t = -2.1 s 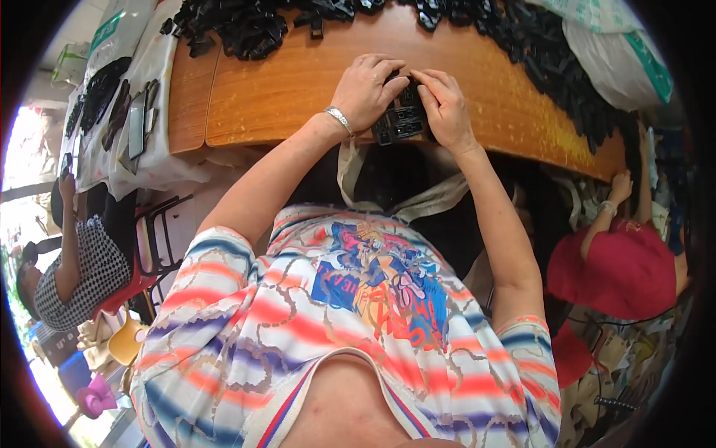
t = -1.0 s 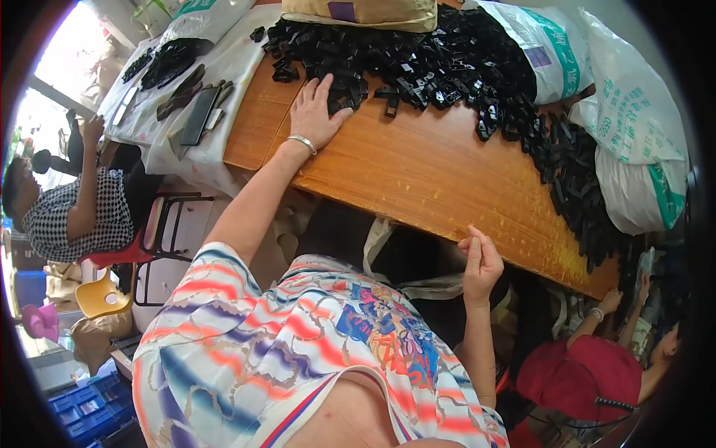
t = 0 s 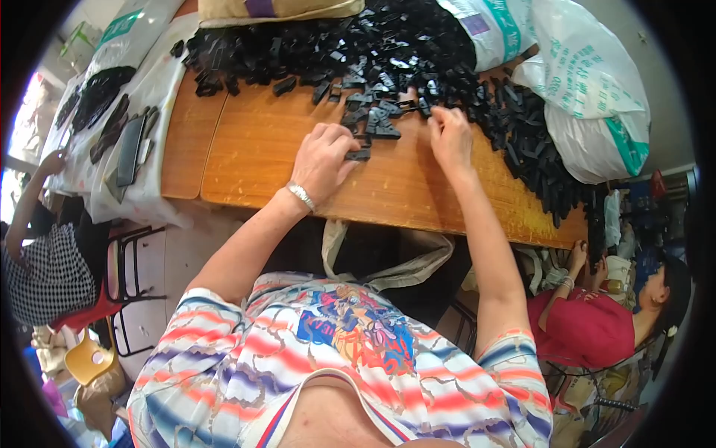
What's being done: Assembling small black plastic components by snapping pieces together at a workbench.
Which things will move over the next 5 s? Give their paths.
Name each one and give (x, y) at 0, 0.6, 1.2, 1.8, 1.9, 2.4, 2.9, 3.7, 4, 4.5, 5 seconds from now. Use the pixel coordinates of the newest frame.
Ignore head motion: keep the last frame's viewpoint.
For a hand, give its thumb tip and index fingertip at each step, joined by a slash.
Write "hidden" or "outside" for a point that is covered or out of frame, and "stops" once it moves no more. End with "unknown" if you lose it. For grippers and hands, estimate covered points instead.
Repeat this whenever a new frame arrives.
smartphone: (58, 158) (58, 158) (58, 158) (58, 158) (58, 158) (58, 158) (165, 231) (198, 172) (447, 169) (524, 235) (523, 240)
black plastic clip frame: (358, 155) (360, 165) (352, 169) (349, 169) (350, 170) hidden hidden hidden hidden hidden hidden
black plastic clip insert: (425, 110) (416, 118) (368, 167) hidden hidden hidden hidden hidden hidden hidden hidden
left hand: (352, 161)/(352, 147) (353, 174)/(348, 165) (343, 176)/(339, 160) (345, 176)/(340, 164) (344, 176)/(340, 164) (313, 201)/(321, 183) (158, 264)/(165, 187) (217, 235)/(215, 119) (448, 164)/(420, 91) (542, 223)/(514, 197) (531, 219)/(510, 210)
right hand: (429, 119)/(432, 111) (413, 126)/(421, 115) (372, 173)/(370, 160) (367, 180)/(359, 160) (368, 181)/(361, 158) (373, 257)/(369, 239) (346, 258)/(341, 245) (331, 258)/(330, 243) (376, 240)/(424, 186) (493, 256)/(499, 243) (509, 256)/(493, 245)

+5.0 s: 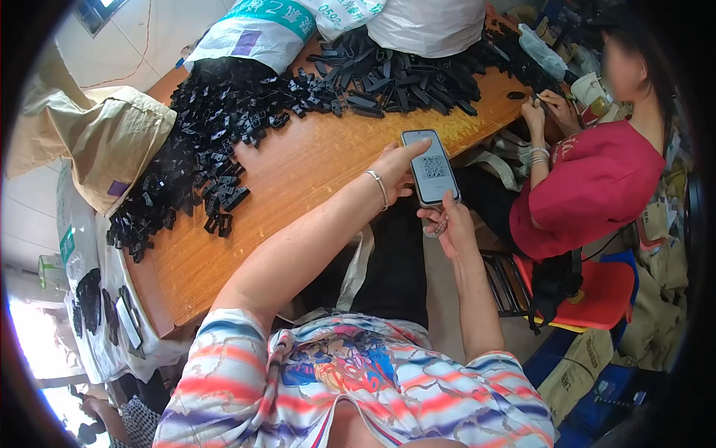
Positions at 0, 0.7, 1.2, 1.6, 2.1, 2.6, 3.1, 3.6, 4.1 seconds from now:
smartphone: (431, 168) (429, 149) (417, 150) stops
black plastic clip frame: (225, 225) (225, 225) (225, 225) (231, 224) (251, 231) (265, 231) stops
black plastic clip insert: hidden hidden hidden hidden hidden (258, 118) (282, 171) (273, 217) hidden
left hand: (428, 139)/(415, 147) (273, 225)/(269, 199) (223, 235)/(207, 220) (242, 226)/(229, 218) (266, 235)/(250, 218) (264, 236)/(263, 220) (261, 237)/(252, 222) (268, 229)/(258, 219) (269, 233)/(260, 222)
right hand: (446, 189)/(426, 191) (456, 172)/(443, 170) (372, 217)/(367, 211) (259, 186)/(249, 178) (270, 170)/(273, 167) (262, 136)/(265, 125) (285, 171)/(287, 165) (275, 224)/(266, 212) (282, 229)/(264, 218)

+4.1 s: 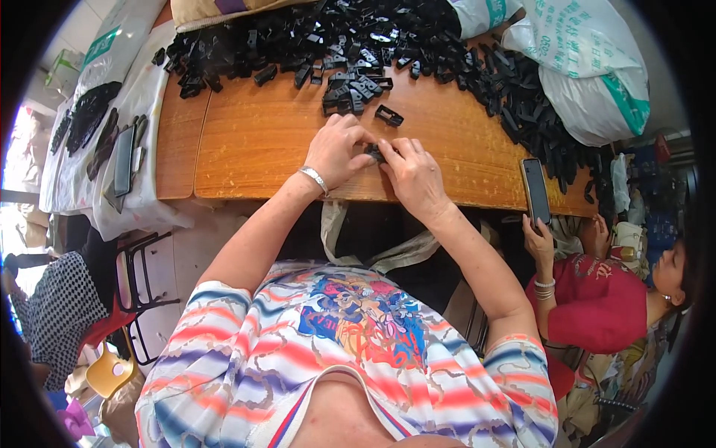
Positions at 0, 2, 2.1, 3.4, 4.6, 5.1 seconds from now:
black plastic clip frame: (388, 115) (380, 149) (380, 149) (372, 153) hidden hidden
black plastic clip insert: hidden (453, 116) (451, 117) (406, 148) hidden hidden
black plastic clip frame: hidden hidden hidden hidden (355, 118) (356, 134)
black plastic clip insert: hidden (389, 110) (389, 110) (389, 110) (393, 106) (370, 130)
left hand: (368, 159)/(367, 143) (375, 158)/(374, 141) (375, 158)/(374, 141) (362, 159)/(360, 142) (343, 125)/(343, 120) (353, 143)/(350, 128)
right hand: (388, 166)/(382, 144) (460, 120)/(457, 116) (457, 121)/(455, 115) (405, 155)/(409, 144) (385, 112)/(394, 101) (374, 135)/(370, 121)

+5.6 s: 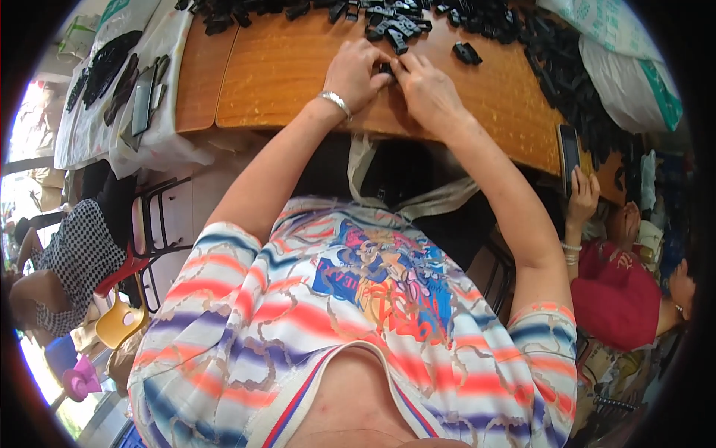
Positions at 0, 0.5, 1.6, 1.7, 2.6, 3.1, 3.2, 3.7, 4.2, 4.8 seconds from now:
black plastic clip frame: (397, 40) (397, 51) (404, 90) (406, 87) (405, 139) hidden hidden hidden hidden hidden
black plastic clip insert: (463, 54) (463, 54) (447, 86) (442, 86) hidden hidden hidden hidden hidden hidden
black plastic clip frame: hidden hidden hidden hidden hidden (387, 41) (391, 47) (397, 64) (394, 75) (398, 84)
black plastic clip insert: (472, 53) (472, 53) (472, 53) (472, 53) (472, 53) (465, 53) (464, 56) (446, 80) (415, 69) hidden
left hand: (387, 78)/(385, 66) (386, 57)/(401, 48) (391, 83)/(402, 80) (392, 85)/(398, 76) (381, 88)/(385, 73) (381, 47)/(382, 34) (385, 52)/(389, 40) (390, 64)/(390, 63) (394, 81)/(392, 64) (390, 85)/(393, 72)
right hand: (406, 82)/(395, 63) (421, 155)/(421, 139) (442, 97)/(450, 85) (437, 95)/(440, 78) (412, 150)/(410, 131) (466, 67)/(468, 56) (463, 62)/(467, 50) (442, 86)/(451, 78) (418, 80)/(417, 66) (412, 96)/(405, 75)

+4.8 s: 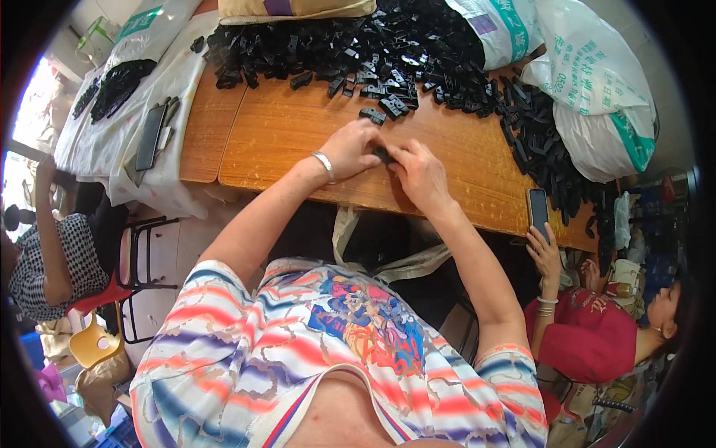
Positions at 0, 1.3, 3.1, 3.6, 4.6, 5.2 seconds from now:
black plastic clip frame: (373, 115) (393, 155) (401, 154) (396, 154) hidden hidden
black plastic clip insert: hidden (420, 86) (420, 147) (404, 155) hidden hidden
black plastic clip frame: hidden (366, 108) (366, 108) (366, 108) (374, 130) (397, 153)
black plastic clip insert: hidden hidden hidden hidden (452, 106) (431, 146)
left hand: (375, 155)/(378, 142) (386, 161)/(389, 145) (392, 159)/(391, 145) (391, 160)/(389, 148) (375, 140)/(365, 127) (386, 160)/(403, 146)
right hand: (395, 166)/(389, 146) (422, 88)/(420, 83) (426, 156)/(423, 144) (403, 168)/(405, 148) (456, 117)/(455, 107) (433, 152)/(438, 143)

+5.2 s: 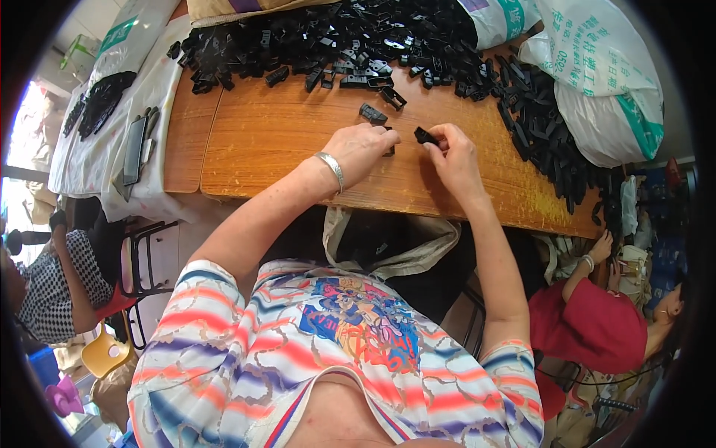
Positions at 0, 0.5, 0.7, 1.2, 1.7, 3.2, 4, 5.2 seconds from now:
black plastic clip insert: (426, 137) (396, 147) (390, 147) (391, 154) (390, 151) hidden hidden hidden
black plastic clip frame: (373, 114) (373, 114) (373, 114) (373, 114) (373, 114) (390, 126) (385, 128) hidden
black plastic clip insert: hidden hidden hidden hidden hidden (415, 107) (404, 131) hidden
left hand: (378, 154)/(394, 138) (377, 155)/(373, 139) (373, 158)/(368, 141) (376, 158)/(371, 144) (377, 158)/(369, 146) (383, 143)/(387, 124) (384, 137)/(382, 123) (399, 122)/(395, 109)
right hand: (429, 143)/(434, 133) (399, 156)/(402, 142) (391, 152)/(391, 140) (390, 156)/(390, 145) (390, 156)/(388, 142) (424, 102)/(419, 94) (406, 138)/(404, 122) (434, 89)/(441, 83)

